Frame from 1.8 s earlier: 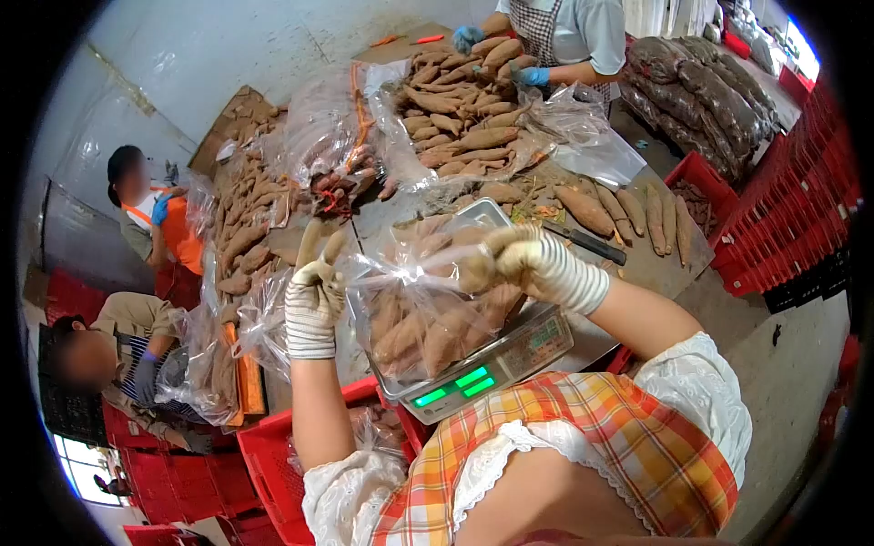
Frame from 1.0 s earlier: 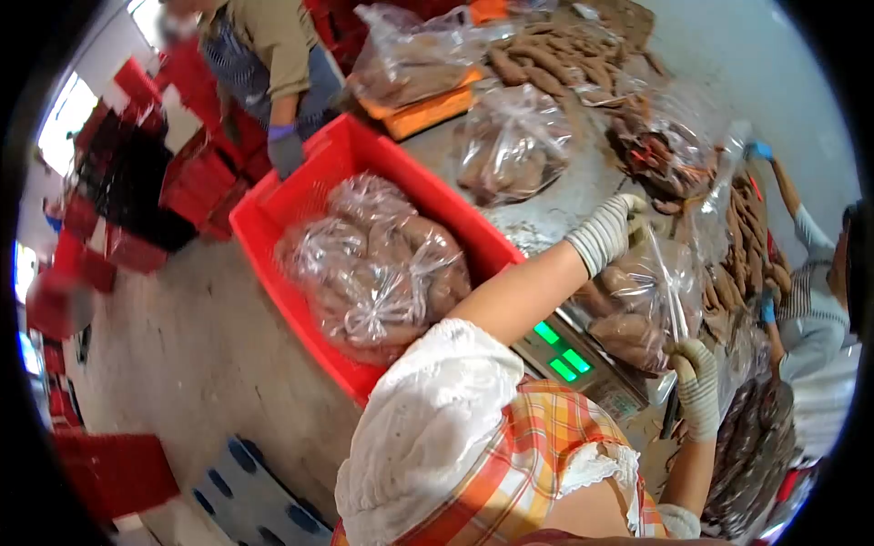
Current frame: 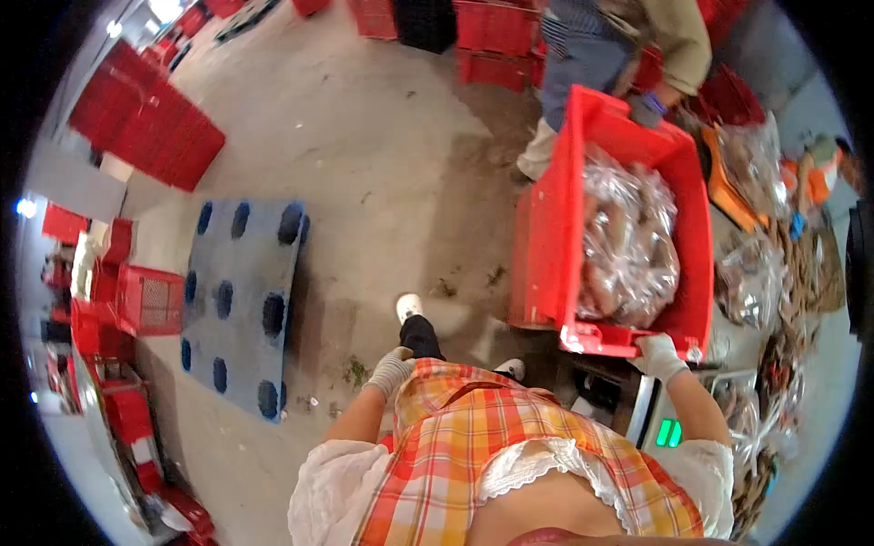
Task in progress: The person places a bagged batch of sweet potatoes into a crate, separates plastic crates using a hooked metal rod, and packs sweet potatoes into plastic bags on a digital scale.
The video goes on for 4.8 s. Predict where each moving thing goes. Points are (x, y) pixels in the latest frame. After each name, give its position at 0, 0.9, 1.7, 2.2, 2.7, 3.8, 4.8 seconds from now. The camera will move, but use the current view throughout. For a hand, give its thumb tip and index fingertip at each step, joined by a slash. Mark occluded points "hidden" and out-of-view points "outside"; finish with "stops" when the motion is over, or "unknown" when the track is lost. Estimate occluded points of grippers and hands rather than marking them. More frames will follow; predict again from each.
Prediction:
red crate of bagged sweet potatoes: (628, 232) (484, 170) (521, 179) (538, 185) (538, 185) hidden hidden
left hand: (412, 360)/(409, 353) (343, 374)/(343, 373) (517, 492)/(517, 492) (571, 477)/(563, 475) (623, 492)/(614, 490) outside outside
right hand: (629, 359)/(638, 353) (452, 283)/(474, 280) (487, 261)/(492, 253) (602, 282)/(603, 274) (633, 300)/(626, 295) (401, 463)/(398, 453) outside

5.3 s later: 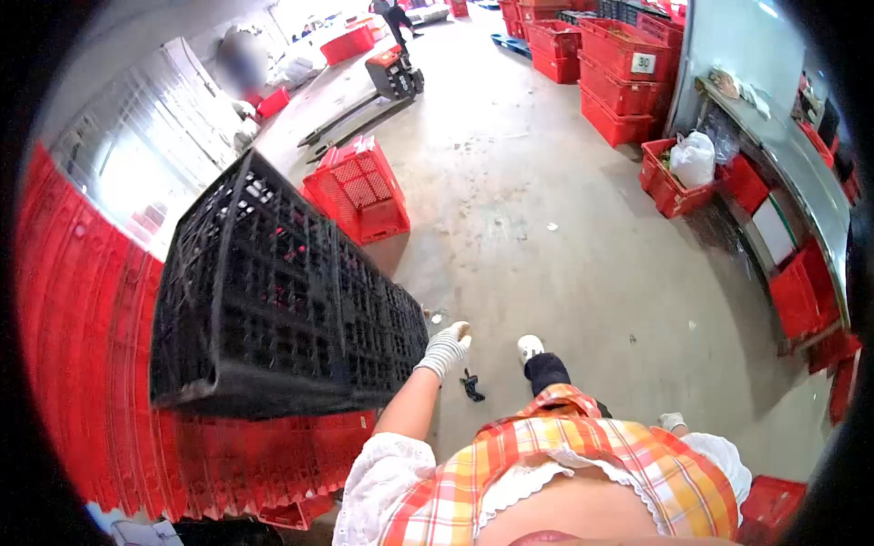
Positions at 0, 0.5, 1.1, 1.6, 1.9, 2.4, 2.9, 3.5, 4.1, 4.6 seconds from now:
empty red crate with white stickers: (359, 191) (359, 191) (359, 191) (359, 186) (360, 171) (409, 203) (407, 208) (397, 188) (387, 181) (388, 155)
left hand: (466, 339)/(464, 329) (419, 388)/(420, 391) (372, 216)/(373, 218) (378, 226)/(381, 230) (379, 219)/(380, 228) (372, 239)/(373, 250) (356, 203)/(357, 214) (365, 199)/(365, 208) (399, 184)/(400, 196) (504, 226)/(503, 237)
right hand: (656, 418)/(654, 424) (478, 165)/(479, 170) (395, 142)/(399, 145) (333, 165)/(335, 164) (325, 124)/(330, 123) (404, 177)/(405, 181) (410, 172)/(412, 177) (381, 148)/(385, 149) (368, 157)/(373, 157) (377, 84)/(378, 85)

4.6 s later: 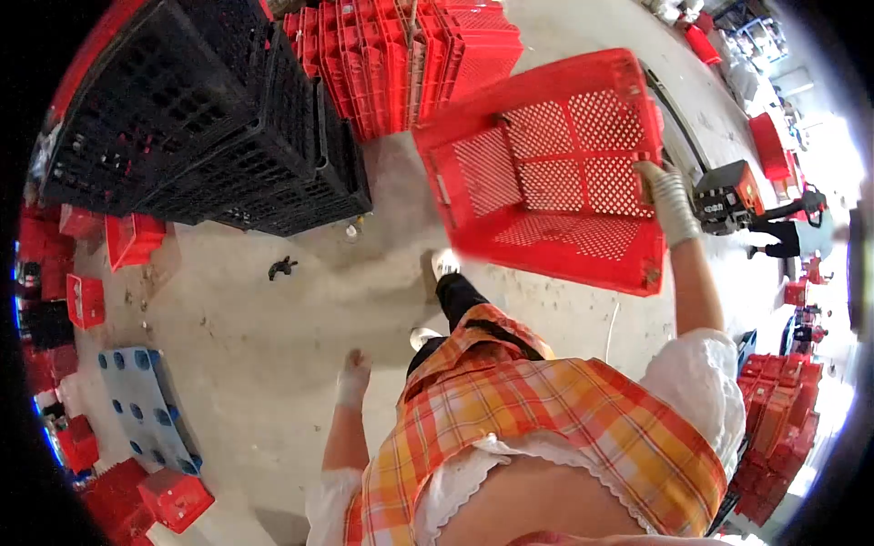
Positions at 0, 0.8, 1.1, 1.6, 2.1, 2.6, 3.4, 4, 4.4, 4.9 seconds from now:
empty red crate with white stickers: (549, 177) (681, 324) (720, 371) (732, 428) (779, 308) (760, 239) (740, 234) (762, 217) stops
hooked metal rod: (412, 41) (412, 41) (412, 41) (412, 41) (412, 41) (412, 41) (412, 41) (700, 90) (702, 95) (698, 105)
left hand: (365, 357)/(358, 351) (524, 400)/(510, 389) (629, 473)/(621, 470) (625, 491)/(625, 492) (624, 432)/(615, 428) (707, 265)/(700, 258) (680, 100)/(669, 87) (647, 75)/(633, 65) (655, 77)/(643, 67) (659, 80)/(644, 64)
right hand: (638, 161)/(639, 163) (769, 229)/(764, 240) (759, 207)/(753, 210) (753, 361)/(749, 357) (762, 307)/(756, 297) (750, 249)/(749, 243) (737, 232)/(735, 235) (700, 93)/(702, 96) (700, 92)/(699, 88) (695, 97)/(695, 100)

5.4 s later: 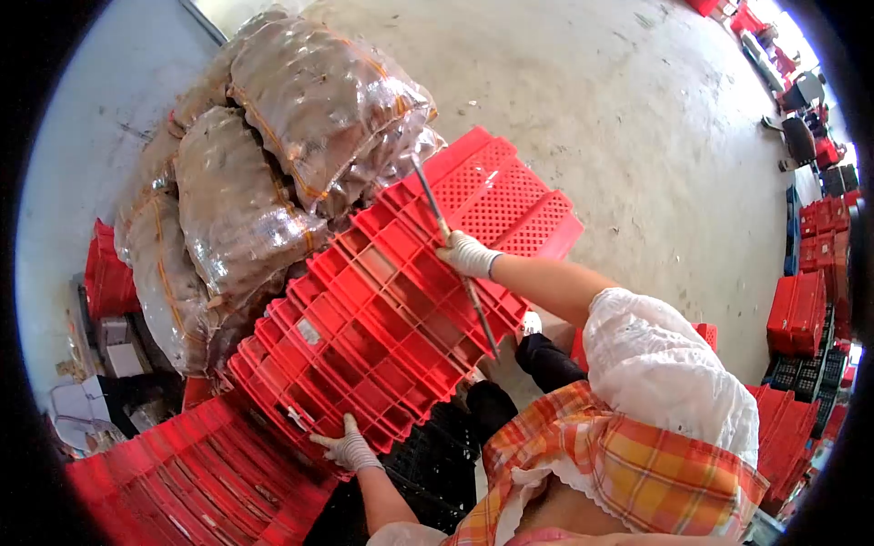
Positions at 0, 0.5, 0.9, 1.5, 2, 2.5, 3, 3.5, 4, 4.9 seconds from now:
hooked metal rod: (455, 255) (530, 179) (638, 163) (548, 268) (598, 229) (579, 283) (595, 238) (597, 163) (555, 126) (637, 192)
empty red perforated crate: (503, 202) (503, 202) (503, 202) (503, 202) (503, 202) (503, 202) (503, 202) (503, 202) (503, 202) (542, 177)
left hand: (347, 416)/(308, 438) (418, 381)/(360, 398) (408, 391)/(353, 403) (482, 314)/(462, 280) (476, 307)/(460, 282) (477, 303)/(462, 286) (475, 300)/(461, 288) (464, 311)/(450, 300) (466, 308)/(450, 295) (510, 186)/(494, 197)
right hand: (444, 260)/(444, 244) (515, 173)/(519, 174) (606, 143)/(592, 166) (513, 247)/(501, 252) (644, 196)/(636, 194) (550, 289)/(544, 282) (588, 208)/(580, 201) (621, 121)/(613, 130) (523, 84)/(517, 90) (593, 157)/(600, 168)

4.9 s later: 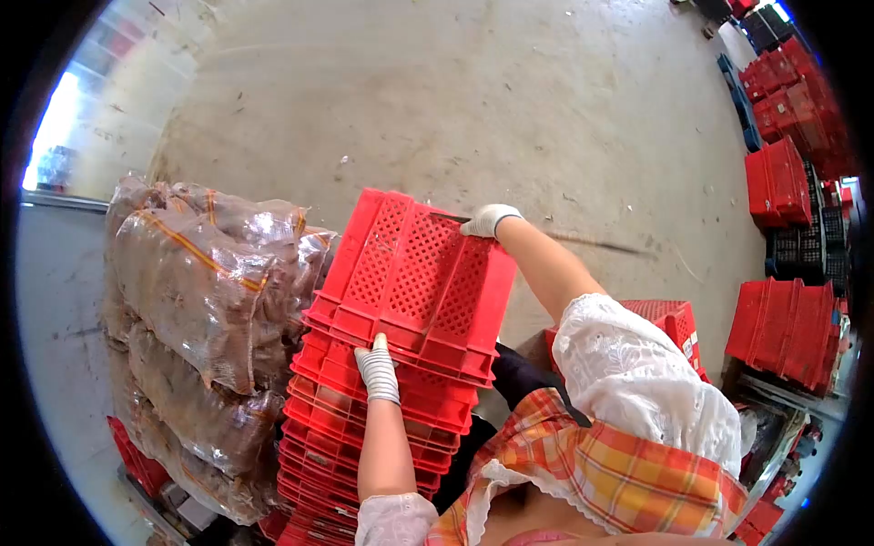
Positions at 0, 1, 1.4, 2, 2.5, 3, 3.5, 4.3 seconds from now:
hooked metal rod: (539, 232) (492, 214) (439, 288) (439, 309) (422, 287) (463, 223) (395, 442) (338, 506)
empty red perforated crate: (417, 280) (415, 280) (407, 289) (418, 266) (401, 256) (442, 190) (429, 182) (429, 182)
left hand: (380, 331)/(373, 341) (411, 389)/(392, 380) (412, 397)/(395, 391) (410, 402)/(395, 398) (392, 403)/(376, 402) (381, 390)/(370, 387) (375, 442)/(346, 429) (366, 448)/(352, 438)
right hand: (463, 231)/(482, 228) (481, 220)/(500, 223) (410, 286)/(429, 274) (402, 327)/(411, 312) (381, 323)/(387, 310) (415, 235)/(423, 221) (401, 434)/(400, 432) (320, 502)/(320, 501)

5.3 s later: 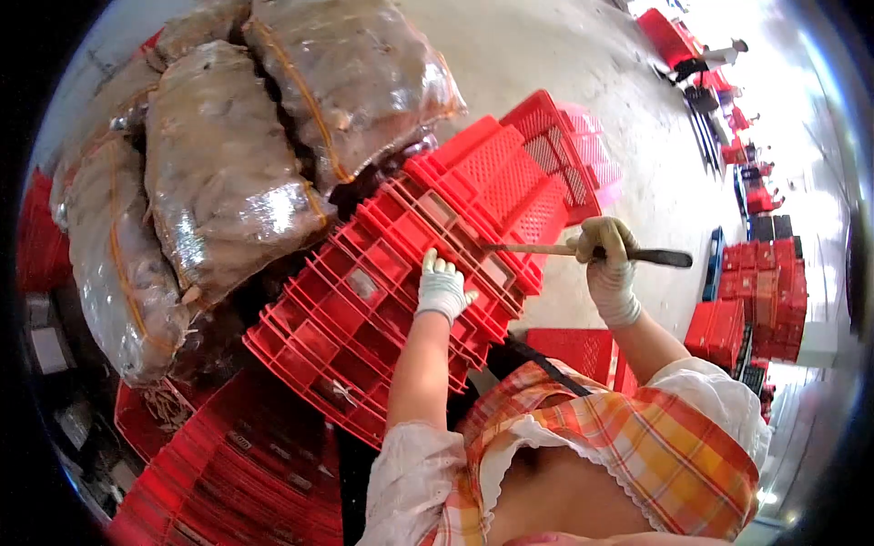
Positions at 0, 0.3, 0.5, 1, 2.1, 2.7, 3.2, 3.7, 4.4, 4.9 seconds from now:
hooked metal rod: (587, 251) (575, 321) (610, 247) (596, 207) (622, 236) (583, 296) (580, 290) (578, 290) (601, 239) (590, 239)
empty red perforated crate: (492, 184) (492, 184) (492, 184) (492, 184) (492, 184) (500, 191) (505, 201) (506, 193) (524, 147) (519, 149)
left hand: (476, 295)/(452, 278) (479, 291)/(449, 286) (478, 288)/(449, 280) (480, 299)/(452, 284) (477, 299)/(444, 279) (473, 305)/(440, 278) (479, 298)/(440, 282) (468, 290)/(438, 284) (458, 296)/(428, 293) (521, 173)/(501, 183)
right hand: (609, 221)/(588, 233) (590, 321)/(569, 322) (652, 216)/(625, 210) (644, 164)/(624, 163) (611, 231)/(605, 229) (538, 280)/(541, 277) (548, 284)/(544, 279) (546, 277)/(542, 272) (574, 208)/(575, 206) (566, 216)/(569, 213)

